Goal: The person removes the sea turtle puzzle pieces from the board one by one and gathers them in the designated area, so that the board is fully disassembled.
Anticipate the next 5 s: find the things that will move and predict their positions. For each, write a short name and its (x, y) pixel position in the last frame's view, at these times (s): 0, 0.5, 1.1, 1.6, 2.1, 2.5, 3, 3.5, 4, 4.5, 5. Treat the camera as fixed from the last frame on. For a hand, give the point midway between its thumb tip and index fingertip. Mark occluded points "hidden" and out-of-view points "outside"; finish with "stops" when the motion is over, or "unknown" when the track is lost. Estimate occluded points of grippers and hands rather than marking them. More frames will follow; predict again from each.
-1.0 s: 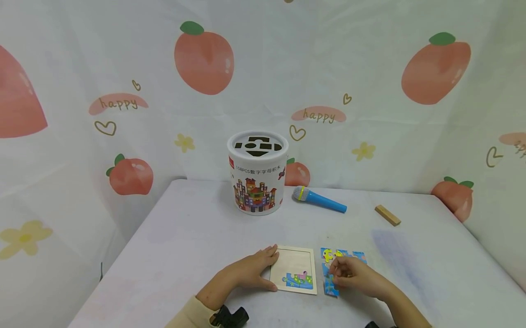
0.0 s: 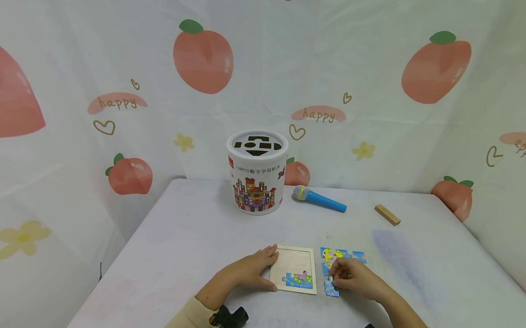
right hand: (329, 284) (330, 284) (331, 285) (333, 291) (332, 292) (331, 291) (325, 285) (314, 282) (302, 281) (292, 281) (288, 283)

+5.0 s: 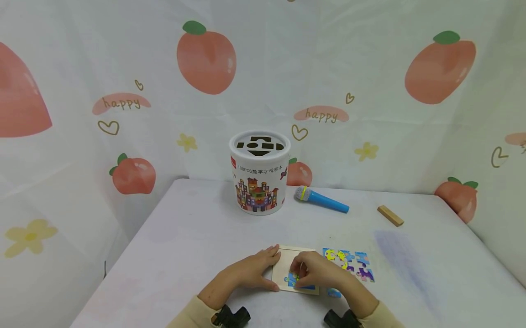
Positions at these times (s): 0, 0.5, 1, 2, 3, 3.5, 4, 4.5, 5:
blue and green edge puzzle piece: (292, 281) (292, 280) (293, 280) (294, 278) (305, 280) (314, 281) (324, 281) (334, 283) (345, 286)
right hand: (290, 283) (290, 283) (289, 282) (292, 280) (304, 277) (313, 280) (324, 280) (334, 281) (343, 283)

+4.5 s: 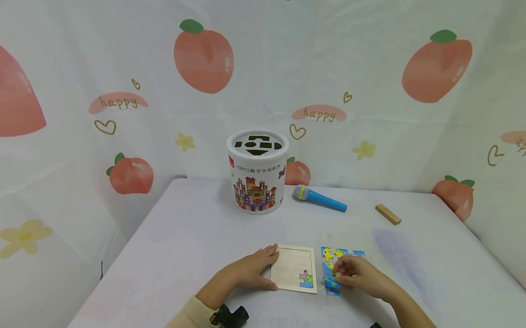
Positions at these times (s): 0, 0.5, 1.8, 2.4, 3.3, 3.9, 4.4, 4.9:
blue and green edge puzzle piece: (332, 282) (343, 284) (350, 289) stops
right hand: (332, 280) (341, 282) (351, 291) (352, 290) (351, 293) (344, 288) (327, 283) (315, 281)

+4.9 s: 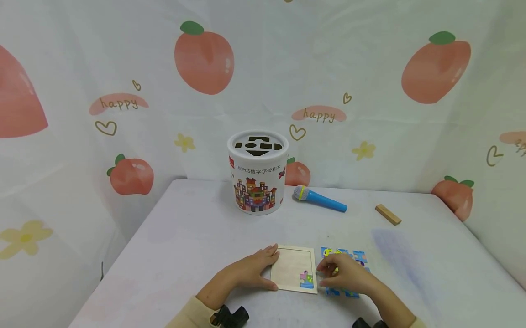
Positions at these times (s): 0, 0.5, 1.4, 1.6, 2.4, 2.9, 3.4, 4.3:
pink, green and blue corner puzzle piece: (307, 281) (307, 281) (306, 281) (306, 280) (315, 280) (325, 282) (338, 284) (357, 282)
right hand: (316, 282) (307, 281) (303, 281) (304, 280) (312, 276) (322, 276) (335, 278) (356, 281)

